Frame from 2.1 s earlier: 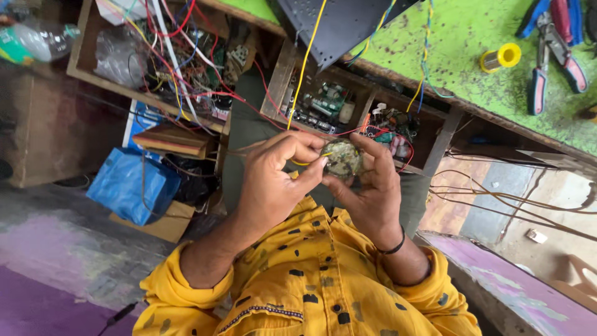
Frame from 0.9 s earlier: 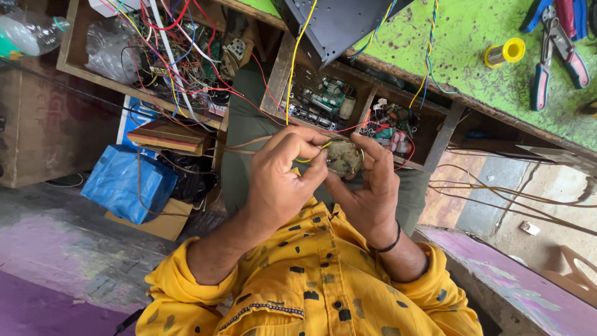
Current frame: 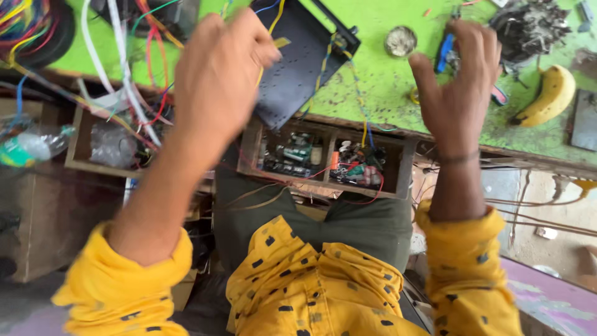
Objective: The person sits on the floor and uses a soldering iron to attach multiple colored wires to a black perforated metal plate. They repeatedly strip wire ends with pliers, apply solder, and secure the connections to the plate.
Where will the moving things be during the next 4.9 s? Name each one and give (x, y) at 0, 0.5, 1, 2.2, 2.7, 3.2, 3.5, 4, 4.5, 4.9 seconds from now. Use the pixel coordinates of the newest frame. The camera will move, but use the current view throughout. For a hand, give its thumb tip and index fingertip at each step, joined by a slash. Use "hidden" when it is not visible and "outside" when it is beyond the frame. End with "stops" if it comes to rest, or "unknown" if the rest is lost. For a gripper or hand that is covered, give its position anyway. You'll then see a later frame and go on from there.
blue-handled soldering iron: hidden outside hidden (499, 147) (499, 147) (499, 146) (521, 164) (375, 85) (351, 45) (344, 34)
yellow wire: (263, 65) (249, 107) (257, 106) (257, 102) (258, 102) (257, 102) (260, 104) (244, 93) (259, 99) (261, 100)
left hand: (276, 55)/(262, 52) (297, 12)/(286, 14) (289, 17)/(287, 21) (292, 23)/(284, 27) (293, 22)/(282, 29) (293, 22)/(282, 29) (288, 20)/(281, 23) (286, 6)/(277, 3) (288, 5)/(274, 4) (287, 5)/(273, 4)
right hand: (418, 71)/(451, 52) outside unknown

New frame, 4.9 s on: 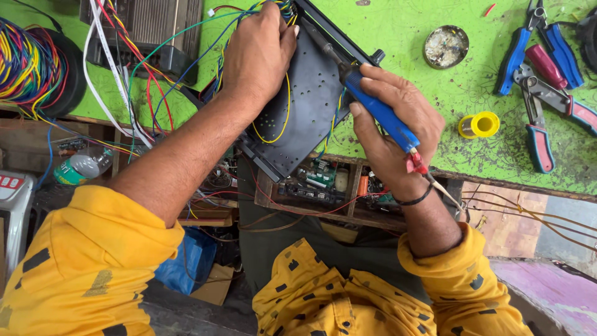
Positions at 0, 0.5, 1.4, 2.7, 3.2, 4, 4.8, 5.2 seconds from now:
blue-handled soldering iron: (356, 84) (354, 76) (351, 76) (349, 76) (353, 78) (518, 132) (493, 136) (490, 139)
blue wire: (187, 70) (187, 70) (187, 70) (187, 70) (187, 70) (187, 70) (187, 70) (241, 5)
left hand: (295, 29)/(277, 29) (294, 29)/(277, 29) (294, 29)/(278, 28) (295, 28)/(279, 26) (296, 28)/(279, 26) (293, 27)/(275, 25) (196, 52)/(193, 47) (202, 71)/(200, 58)
right hand: (357, 103)/(367, 82) (350, 95)/(362, 72) (349, 94)/(359, 72) (347, 93)/(358, 70) (350, 95)/(363, 75) (482, 156)/(494, 150) (462, 151)/(473, 150) (460, 152)/(471, 151)

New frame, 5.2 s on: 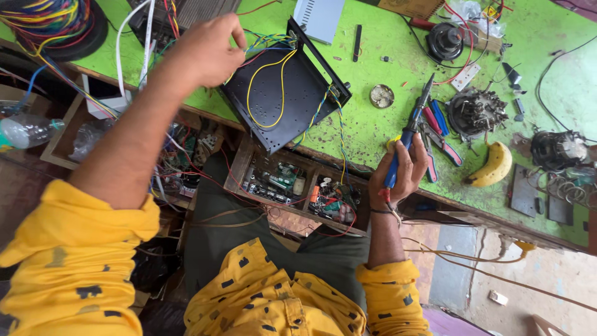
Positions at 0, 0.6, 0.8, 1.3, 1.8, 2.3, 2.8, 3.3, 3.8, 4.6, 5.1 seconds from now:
round metal flux tin: (381, 96) (381, 96) (381, 96) (370, 165) (315, 211) (312, 217) (313, 215) (377, 132) stops
blue-handled soldering iron: (408, 135) (444, 94) (423, 77) (406, 160) (351, 188) (345, 192) (344, 188) (418, 120) (368, 171) (362, 175) (400, 154)
blue wire: (254, 35) (281, 121) (296, 119) (284, 140) (262, 142) (265, 145) (259, 146) (240, 137) (258, 140) (257, 147) (243, 112)
left hand: (239, 53)/(239, 45) (266, 193)/(293, 165) (277, 211)/(301, 185) (283, 223)/(275, 206) (285, 220)/(277, 216) (285, 221)/(274, 217) (284, 217)/(274, 215) (266, 212)/(271, 189) (305, 218)/(307, 203) (309, 222)/(309, 209) (303, 59)/(292, 59)
right hand: (392, 145)/(398, 142) (388, 121)/(408, 109) (364, 111)/(396, 99) (348, 179)/(380, 147) (292, 226)/(323, 194) (287, 232)/(316, 199) (289, 229)/(320, 195) (360, 149)/(383, 119) (323, 217)/(335, 190) (325, 217)/(328, 204) (390, 161)/(413, 157)

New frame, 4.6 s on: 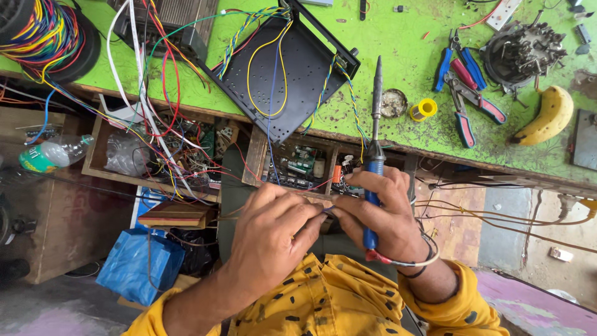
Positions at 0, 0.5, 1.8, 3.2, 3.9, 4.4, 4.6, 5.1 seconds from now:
blue-handled soldering iron: (375, 161) (417, 133) (338, 44) (338, 49) (358, 65) (474, 203) (468, 223) (467, 245)
blue wire: (269, 135) (255, 90) (213, 58) (213, 59) (213, 59) (289, 26) (258, 107) (258, 107)
left hand: (319, 222)/(317, 208) (297, 33)/(285, 35) (292, 20)/(284, 29) (290, 21)/(282, 28) (289, 24)/(280, 30) (274, 35)/(269, 51) (234, 59)/(241, 62) (221, 19)/(224, 1)
right hand: (340, 210)/(339, 198) (405, 143)/(433, 135) (334, 52)/(346, 43) (336, 58)/(348, 47) (360, 78)/(375, 70) (471, 229)/(505, 220) (465, 246)/(491, 235) (461, 267)/(489, 258)

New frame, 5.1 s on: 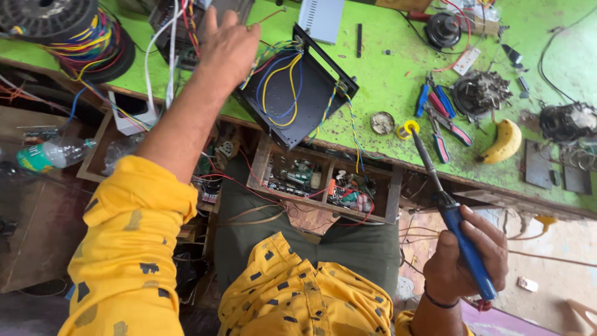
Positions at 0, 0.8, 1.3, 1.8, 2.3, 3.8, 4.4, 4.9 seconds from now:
round metal flux tin: (382, 123) (382, 123) (381, 122) (342, 201) (329, 202) (381, 106) stops
blue-handled soldering iron: (451, 215) (455, 168) (414, 95) (378, 178) (360, 173) (439, 87) (521, 199) (482, 151)
green wire: hidden (263, 157) (289, 150) (275, 142) (271, 134) (294, 46) (268, 97) (265, 99)
left hand: (252, 42)/(256, 29) (266, 151)/(281, 152) (290, 227)/(296, 212) (319, 206)/(314, 194) (316, 199)/(305, 198) (300, 74)/(287, 75) (297, 61)/(294, 62) (295, 62)/(292, 62)
right hand: (448, 230)/(468, 225) (426, 179)/(429, 174) (368, 137)/(390, 114) (325, 214)/(356, 181) (311, 215)/(336, 182) (394, 115)/(407, 91) (516, 206)/(531, 207) (451, 158)/(454, 160)

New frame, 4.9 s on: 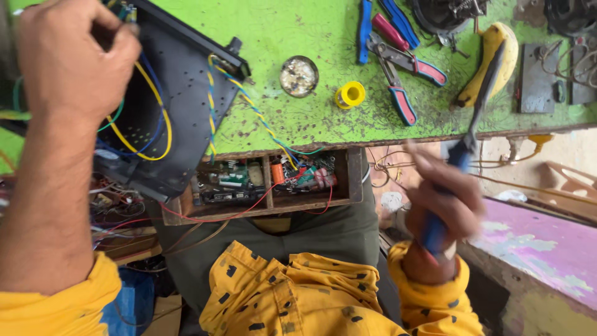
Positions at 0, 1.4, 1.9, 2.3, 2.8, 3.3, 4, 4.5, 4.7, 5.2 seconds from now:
blue-handled soldering iron: (461, 157) (406, 93) (444, 179) (435, 177) (431, 176) (412, 191) (217, 93) (199, 66) (193, 61) (188, 59)
green wire: (112, 119) hidden (109, 120) (111, 121) (112, 118) (10, 95) (27, 102) stops
left hand: (120, 43)/(115, 44) (122, 30)/(109, 33) (119, 44)/(110, 40) (115, 37)/(105, 38) (113, 43)/(105, 42) (122, 28)/(109, 31) (127, 24)/(111, 27) (125, 19)/(106, 24) stops
right hand: (412, 173)/(417, 174) (369, 144)/(360, 124) (459, 198)/(475, 177) (445, 195)/(463, 172) (439, 192)/(455, 173) (417, 231)/(436, 192) (225, 111)/(228, 88) (208, 84)/(213, 61) (200, 81)/(208, 59) (191, 77)/(201, 54)

